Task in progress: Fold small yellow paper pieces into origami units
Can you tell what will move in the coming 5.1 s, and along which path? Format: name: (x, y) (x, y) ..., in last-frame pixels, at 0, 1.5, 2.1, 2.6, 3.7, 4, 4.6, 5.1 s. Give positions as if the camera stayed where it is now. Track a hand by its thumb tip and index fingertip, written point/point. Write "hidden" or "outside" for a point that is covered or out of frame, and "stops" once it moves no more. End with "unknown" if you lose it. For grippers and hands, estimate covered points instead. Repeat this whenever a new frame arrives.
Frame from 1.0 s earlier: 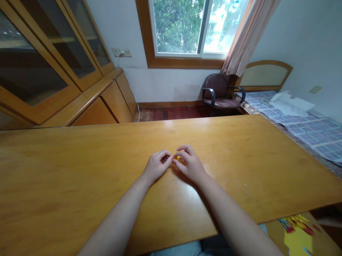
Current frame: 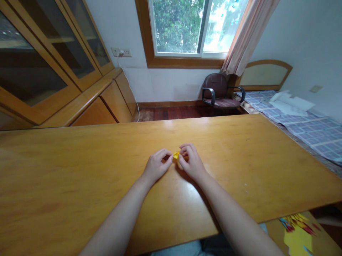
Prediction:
left hand: (172, 157)/(172, 160) (174, 159)/(175, 155) (174, 158)/(174, 151) (174, 157)/(175, 150) (176, 160)/(175, 155) (176, 159)/(175, 155) (173, 157)/(173, 150) (176, 159)/(174, 154)

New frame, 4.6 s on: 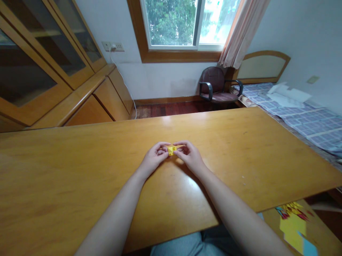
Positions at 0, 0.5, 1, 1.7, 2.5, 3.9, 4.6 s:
left hand: (170, 154)/(170, 146) (172, 155)/(171, 151) (171, 154)/(169, 151) (172, 155)/(172, 151) (170, 157)/(172, 155) (173, 153)/(172, 150) (170, 153)/(172, 151)
right hand: (175, 152)/(175, 146) (177, 151)/(176, 150) (177, 151)/(176, 151) (175, 152)/(177, 151) (174, 153)/(177, 153) (175, 153)/(174, 149) (177, 153)/(173, 150)

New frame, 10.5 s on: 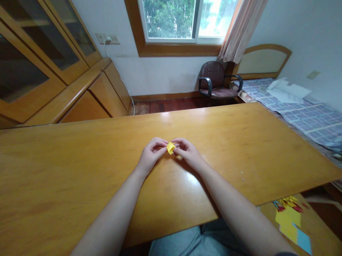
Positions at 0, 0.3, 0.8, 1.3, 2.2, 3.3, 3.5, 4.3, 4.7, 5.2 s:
left hand: (167, 148)/(166, 148) (167, 148)/(165, 148) (169, 150)/(169, 150) (169, 151)/(173, 148) (170, 151)/(173, 148) (169, 148)/(169, 147) (167, 146)/(168, 146) (165, 144)/(165, 142) (165, 144)/(165, 143) (166, 146)/(169, 143)

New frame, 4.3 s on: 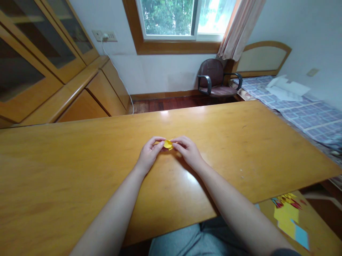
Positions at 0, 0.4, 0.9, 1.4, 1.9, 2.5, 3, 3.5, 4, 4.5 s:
left hand: (164, 143)/(165, 141) (164, 143)/(164, 142) (166, 145)/(168, 142) (165, 145)/(168, 143) (169, 145)/(167, 143) (170, 148)/(168, 142) (169, 148)/(168, 143) (169, 148)/(167, 142) (170, 150)/(166, 142) (168, 147)/(167, 143)

